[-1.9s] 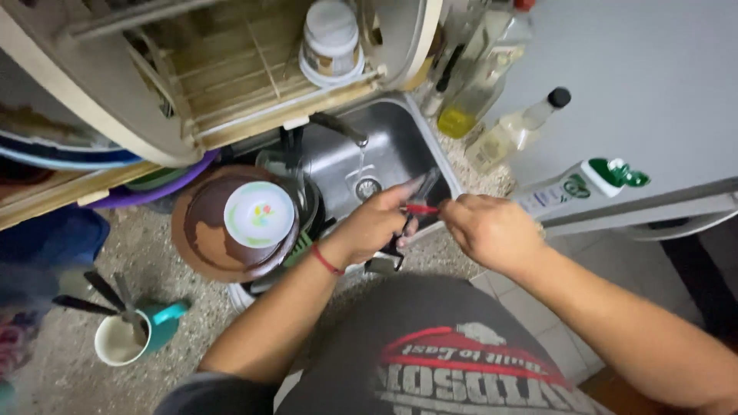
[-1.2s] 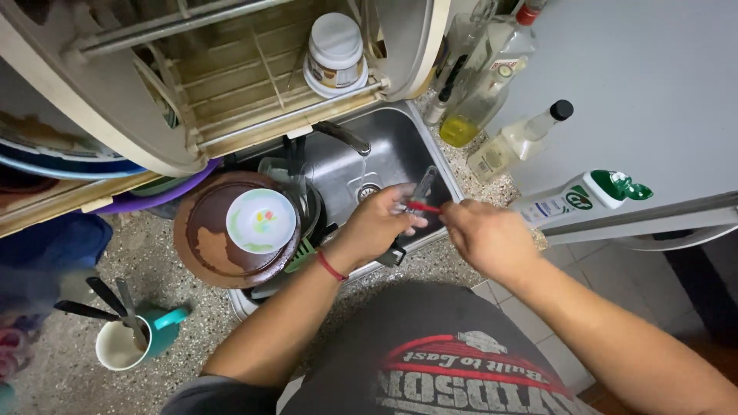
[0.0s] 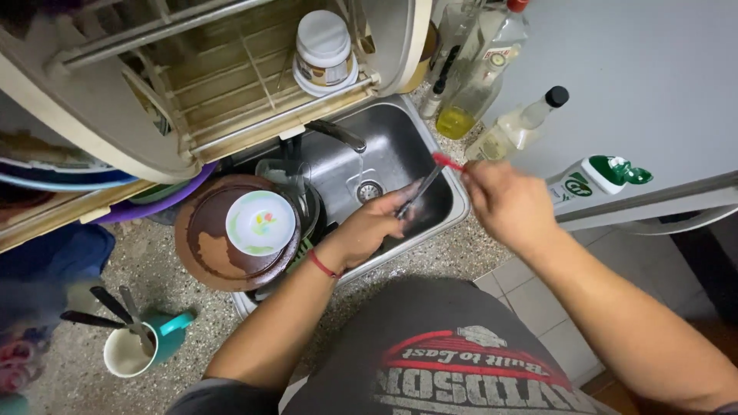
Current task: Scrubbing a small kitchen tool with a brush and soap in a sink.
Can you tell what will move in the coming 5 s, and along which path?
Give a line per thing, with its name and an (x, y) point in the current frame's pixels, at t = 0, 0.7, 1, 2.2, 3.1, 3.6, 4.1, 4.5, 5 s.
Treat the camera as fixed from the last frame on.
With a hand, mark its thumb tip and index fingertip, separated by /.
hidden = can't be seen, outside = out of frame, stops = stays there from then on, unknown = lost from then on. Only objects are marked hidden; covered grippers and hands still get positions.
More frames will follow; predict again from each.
red toothbrush: (462, 169) (456, 187) (448, 208) (463, 183) (437, 207) (460, 182) (459, 182) (458, 186) (450, 186)
left hand: (402, 232)/(422, 183) (412, 214)/(422, 190) (410, 211)/(416, 192) (407, 221)/(408, 205) (405, 215)/(404, 202) (397, 210)/(406, 185) (402, 203)/(401, 185) (412, 213)/(407, 201) (411, 212)/(404, 200)
right hand: (465, 191)/(466, 186) (462, 208)/(461, 201) (456, 213)/(455, 205) (468, 199)/(468, 193) (451, 216)/(450, 214) (456, 198)/(460, 188) (460, 195)/(459, 185) (455, 209)/(455, 201) (452, 203)/(451, 195)

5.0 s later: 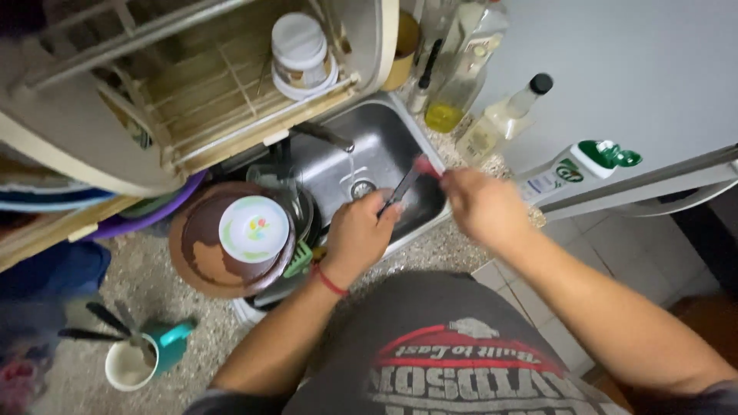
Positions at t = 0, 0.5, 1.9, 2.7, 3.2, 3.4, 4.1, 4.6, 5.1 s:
red toothbrush: (442, 178) (437, 167) (428, 202) (436, 194) (451, 165) (461, 161) (440, 197) (464, 151) (446, 180)
small black long-handled kitchen tool: (387, 204) (396, 205) (395, 205) (398, 205) (400, 199) (402, 198) (409, 201) (399, 193) (404, 198)
left hand: (402, 206)/(395, 194) (394, 191)/(408, 192) (395, 193)/(406, 196) (394, 196)/(410, 194) (397, 194)/(406, 198) (409, 197)/(405, 193) (415, 212)/(411, 190) (404, 198)/(409, 175) (410, 206)/(413, 181)
right hand: (444, 194)/(443, 186) (437, 180)/(437, 170) (444, 216)/(440, 210) (444, 207)/(442, 204) (454, 182)/(453, 173) (461, 171)/(460, 163) (454, 205)/(451, 197) (460, 166)/(462, 154) (452, 191)/(457, 181)

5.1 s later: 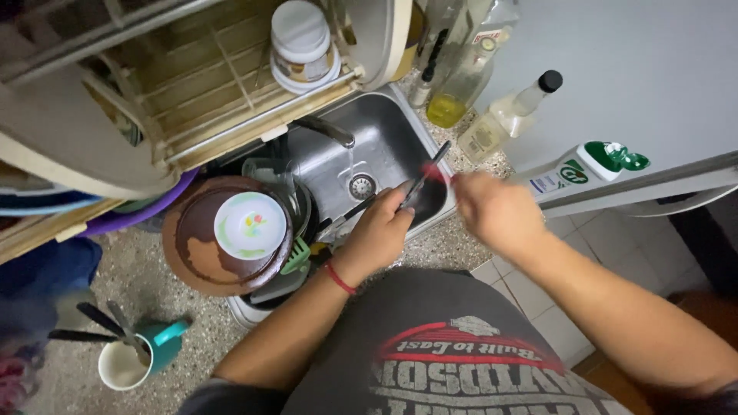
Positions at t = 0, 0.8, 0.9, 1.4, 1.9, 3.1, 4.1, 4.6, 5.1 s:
red toothbrush: (450, 181) (461, 166) (439, 194) (456, 168) (473, 162) (483, 159) (459, 162) (470, 163) (467, 161)
small black long-handled kitchen tool: (407, 199) (407, 199) (411, 191) (405, 198) (400, 204) (405, 189) (388, 180) (395, 181) (397, 189)
left hand: (413, 208)/(416, 182) (419, 204)/(409, 196) (419, 205)/(410, 199) (413, 206)/(407, 200) (402, 217)/(400, 204) (402, 205)/(407, 186) (387, 192)/(384, 170) (396, 191)/(390, 182) (399, 196)/(396, 187)
right hand: (456, 192)/(461, 183) (458, 189)/(458, 178) (450, 205)/(450, 195) (459, 182)/(460, 173) (485, 164)/(473, 156) (483, 183)/(484, 176) (461, 172)/(459, 185) (475, 164)/(459, 166) (475, 161)/(458, 179)

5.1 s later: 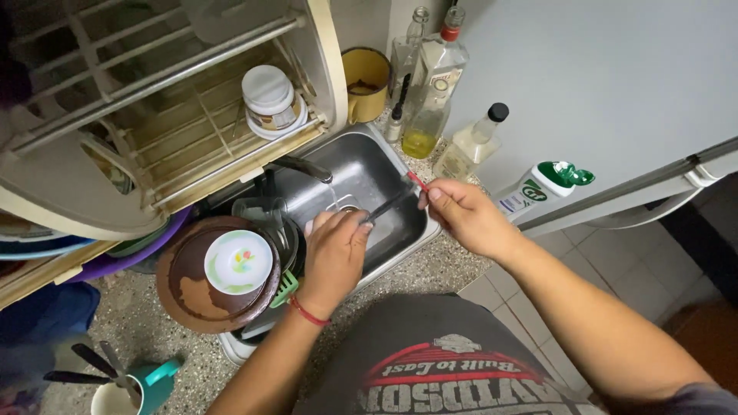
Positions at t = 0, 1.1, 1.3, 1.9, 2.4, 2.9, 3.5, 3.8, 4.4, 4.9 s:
red toothbrush: (427, 189) (448, 216) (450, 209) (432, 201) (402, 217) (429, 189) (435, 187) (436, 182) (433, 189) (414, 215)
small black long-handled kitchen tool: (368, 219) (364, 225) (366, 226) (373, 219) (375, 211) (369, 220) (370, 220) (372, 218) (381, 231) (384, 230)
left hand: (369, 225)/(367, 217) (364, 230)/(356, 227) (369, 234)/(356, 228) (374, 227)/(368, 213) (377, 221)/(369, 209) (378, 223)/(369, 211) (377, 224)/(369, 209) (380, 222)/(369, 208) (387, 244)/(397, 225) (382, 243)/(389, 241)
right hand: (434, 188)/(421, 206) (452, 217)/(450, 231) (454, 219)/(451, 215) (431, 210)/(427, 209) (410, 217)/(406, 218) (427, 203)/(423, 203) (428, 200)/(424, 203) (430, 201)/(426, 201) (432, 201)/(427, 200) (419, 221)/(419, 217)

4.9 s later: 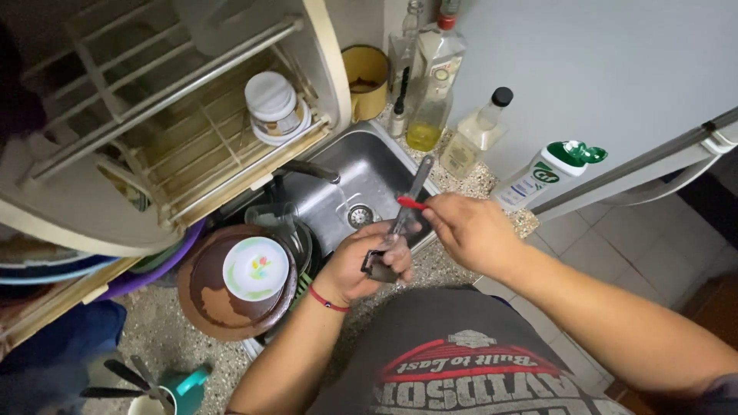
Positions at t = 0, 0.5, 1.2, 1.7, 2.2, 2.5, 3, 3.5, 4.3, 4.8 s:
red toothbrush: (426, 209) (434, 199) (471, 216) (449, 217) (456, 214) (448, 214) (454, 218) stops
small black long-handled kitchen tool: (397, 226) (395, 237) (348, 215) (350, 208) (350, 186) (346, 186) (348, 201) (359, 191) stops
left hand: (396, 239)/(403, 236) (393, 244)/(400, 250) (352, 218)/(359, 217) (358, 212)/(357, 208) (355, 194)/(354, 185) (349, 189)/(347, 189) (343, 209)/(338, 212) (343, 167)/(350, 176) (350, 194)/(353, 195) (351, 220)/(359, 200)
right hand: (432, 214)/(431, 210) (437, 211)/(438, 210) (474, 222)/(469, 230) (453, 220)/(446, 227) (459, 215)/(452, 220) (452, 218)/(445, 221) (457, 222)/(450, 225) stops

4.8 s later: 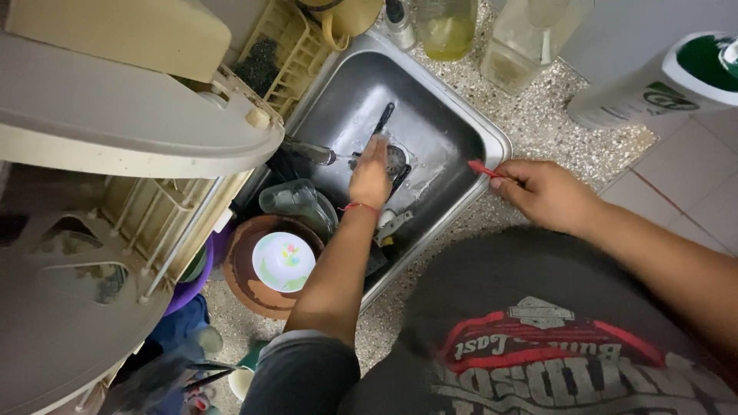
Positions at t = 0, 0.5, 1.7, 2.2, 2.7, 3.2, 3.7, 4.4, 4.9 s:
red toothbrush: (494, 175) (499, 178) (488, 186) (449, 184) (428, 205) (445, 183) (420, 218) (427, 209) (445, 153)
small black long-handled kitchen tool: (374, 137) (374, 137) (374, 189) (387, 225) (386, 249) (392, 232) (396, 225) (400, 228) (400, 222)
left hand: (378, 169)/(382, 141) (370, 155)/(363, 146) (380, 192)/(379, 183) (388, 239)/(397, 208) (388, 262)/(409, 233) (385, 248)/(406, 215) (389, 246)/(410, 210) (394, 240)/(410, 199) (403, 239)/(405, 187)
right hand: (496, 184)/(493, 186) (500, 189)/(497, 191) (497, 195)/(479, 183) (462, 187)/(449, 177) (435, 207)/(444, 188) (442, 196)/(454, 182) (429, 212)/(443, 201) (435, 204)/(449, 187) (455, 180)/(462, 169)

